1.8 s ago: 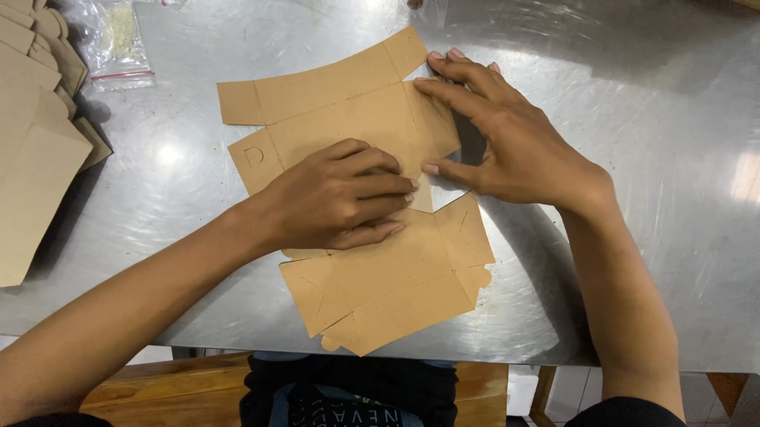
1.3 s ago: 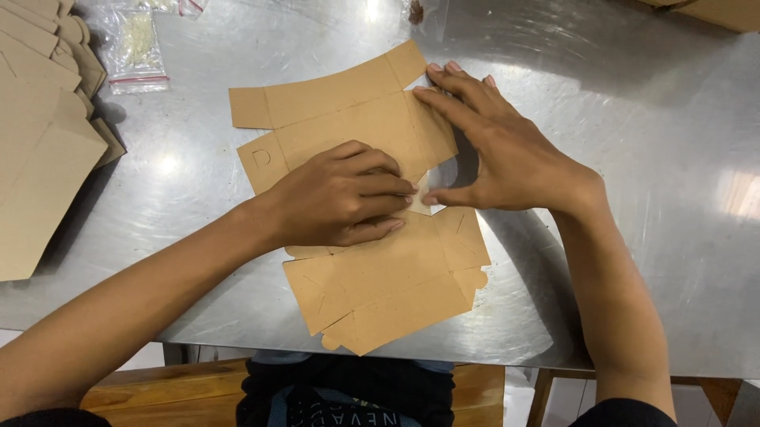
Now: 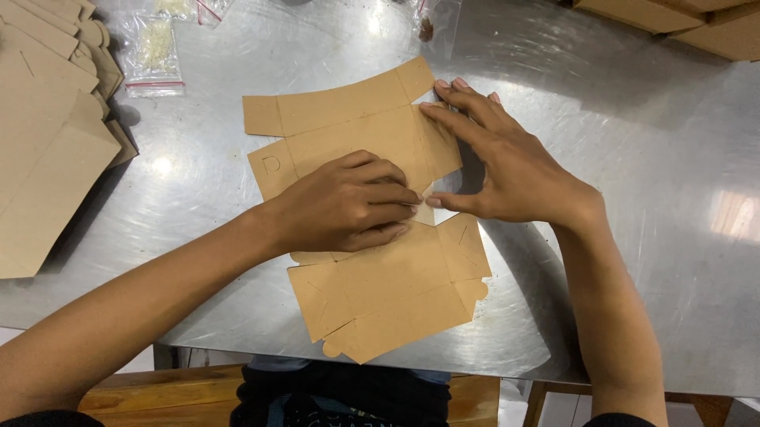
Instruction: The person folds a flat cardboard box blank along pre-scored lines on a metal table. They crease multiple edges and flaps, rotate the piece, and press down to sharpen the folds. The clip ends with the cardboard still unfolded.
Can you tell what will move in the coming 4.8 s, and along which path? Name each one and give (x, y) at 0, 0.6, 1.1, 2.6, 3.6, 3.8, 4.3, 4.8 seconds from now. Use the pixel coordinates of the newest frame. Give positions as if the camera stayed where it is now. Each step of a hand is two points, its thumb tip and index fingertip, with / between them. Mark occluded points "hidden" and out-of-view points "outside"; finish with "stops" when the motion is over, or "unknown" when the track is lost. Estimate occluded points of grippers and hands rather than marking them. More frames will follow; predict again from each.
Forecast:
flat brown cardboard box blank: (366, 211) (366, 212) (366, 213) (369, 214) (352, 218) (351, 221) (355, 220) (358, 217)
left hand: (410, 223)/(409, 215) (410, 224)/(409, 216) (410, 224)/(409, 216) (300, 240)/(353, 154) (278, 265)/(355, 141) (278, 267)/(355, 142) (296, 258)/(357, 142) (284, 257)/(357, 141)
right hand: (428, 203)/(423, 107) (428, 218)/(422, 106) (428, 187)/(422, 109) (429, 193)/(418, 111) (313, 264)/(285, 244) (303, 265)/(286, 243) (300, 253)/(299, 244) (310, 268)/(296, 240)

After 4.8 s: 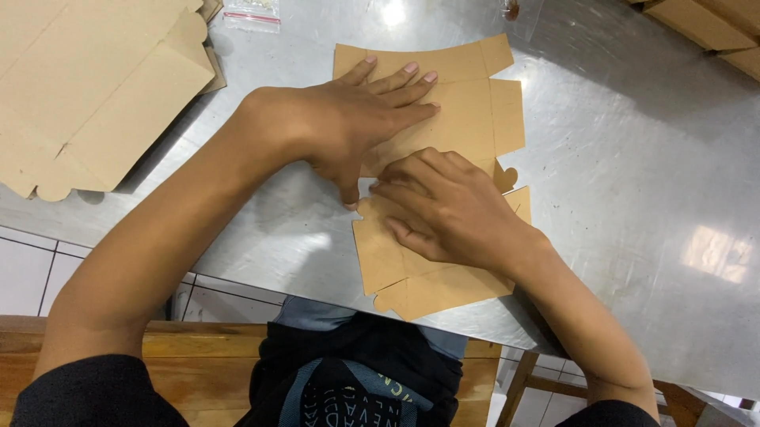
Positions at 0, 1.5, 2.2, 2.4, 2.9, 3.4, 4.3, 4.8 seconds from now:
flat brown cardboard box blank: (432, 178) (442, 178) (446, 179) (445, 183) (449, 184) (454, 186) (447, 167) (446, 171)
left hand: (347, 211)/(435, 106) (379, 228)/(378, 175) (372, 204)/(371, 191) (368, 244)/(365, 195) (383, 226)/(380, 215) (414, 191)/(428, 165) (405, 184)/(449, 101) (413, 206)/(450, 100)
right hand: (384, 220)/(375, 190) (409, 184)/(403, 182) (411, 187)/(401, 183) (401, 210)/(393, 185) (399, 255)/(407, 212) (427, 209)/(435, 194) (423, 189)/(431, 179) (420, 196)/(427, 183)

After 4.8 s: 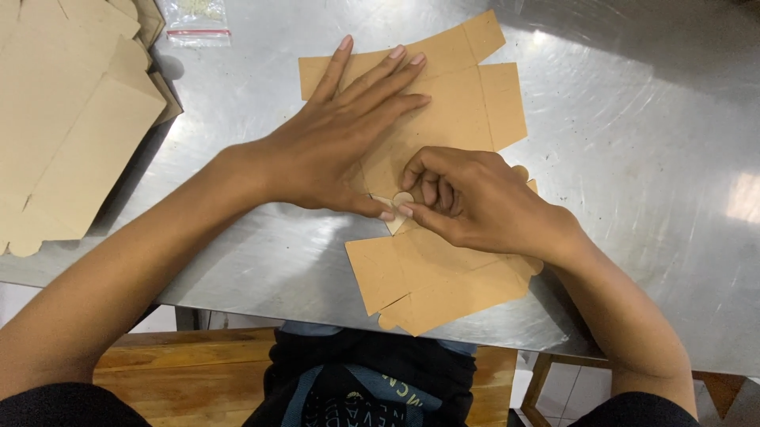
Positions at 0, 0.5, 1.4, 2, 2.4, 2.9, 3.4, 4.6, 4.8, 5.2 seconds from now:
left hand: (397, 221)/(428, 99) (411, 238)/(430, 93) (398, 210)/(432, 103) (407, 232)/(431, 95) (399, 216)/(432, 100) (389, 204)/(427, 107) (401, 226)/(429, 99) (388, 205)/(425, 101) (397, 218)/(428, 106) (382, 225)/(399, 185)
right hand: (403, 210)/(410, 195) (397, 216)/(411, 194) (400, 214)/(412, 194) (400, 213)/(412, 193) (400, 214)/(412, 195) (399, 213)/(411, 196) (399, 215)/(412, 196) (399, 213)/(410, 195) (400, 216)/(411, 196) (451, 204)/(425, 195)

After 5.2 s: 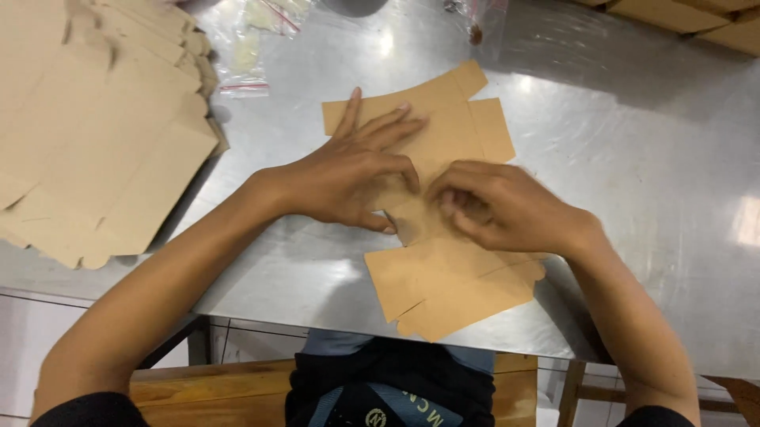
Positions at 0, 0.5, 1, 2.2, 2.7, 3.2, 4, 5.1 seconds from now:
flat brown cardboard box blank: (432, 202) (451, 199) (427, 125) (409, 185) (402, 200) (372, 237) stops
left hand: (395, 233)/(408, 197) (409, 215)/(416, 205) (358, 74)/(338, 62) (423, 216)/(436, 133) (425, 244)/(433, 171) (417, 217)/(430, 145) (416, 216)/(437, 143) (416, 216)/(436, 145)
right hand: (453, 210)/(431, 204) (522, 181)/(490, 178) (536, 219)/(525, 179) (516, 157)/(519, 137) (507, 155)/(497, 135) (436, 200)/(431, 168) (424, 196)/(468, 99) (425, 202)/(466, 99)

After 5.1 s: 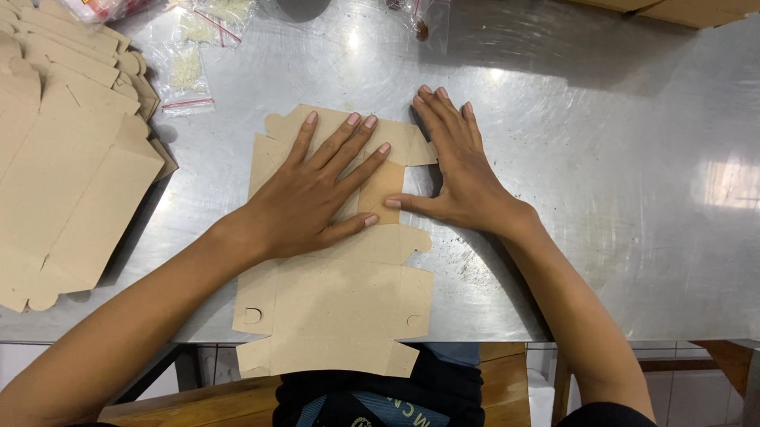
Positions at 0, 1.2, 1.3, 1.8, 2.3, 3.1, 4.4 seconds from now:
left hand: (377, 220)/(390, 146) (379, 220)/(390, 146) (378, 220)/(389, 147) (377, 221)/(390, 148) (376, 220)/(389, 147) (291, 171)/(272, 92) (310, 148)/(312, 113)
right hand: (386, 205)/(414, 99) (400, 159)/(412, 102) (394, 172)/(410, 104) (389, 222)/(407, 106) (396, 175)/(408, 107) (368, 182)/(366, 127) (361, 167)/(340, 167)

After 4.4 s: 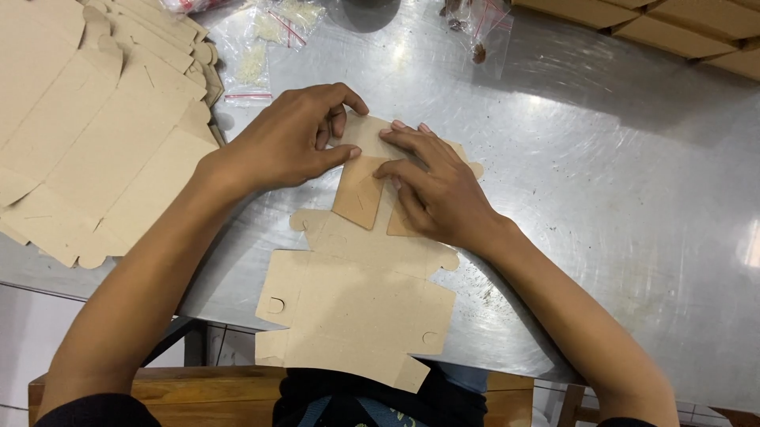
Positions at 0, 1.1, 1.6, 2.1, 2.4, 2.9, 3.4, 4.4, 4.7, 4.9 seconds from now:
flat brown cardboard box blank: (370, 249) (367, 248) (368, 248) (367, 248) (367, 249) (367, 249) (366, 250) (366, 257) (370, 261) (371, 265)
left hand: (355, 153)/(362, 119) (341, 171)/(354, 115) (333, 183)/(355, 119) (334, 183)/(356, 118) (345, 166)/(357, 115) (330, 200)/(365, 112) (332, 203)/(365, 119) (341, 188)/(363, 122) (337, 226)/(354, 138) (365, 255)/(354, 153)
right hand: (401, 178)/(381, 175) (396, 176)/(380, 175) (396, 177)/(380, 176) (395, 177)/(379, 176) (395, 177)/(379, 174) (395, 177)/(379, 174) (396, 176)/(378, 175) (394, 184)/(391, 176) (416, 213)/(424, 181) (456, 221)/(466, 168)

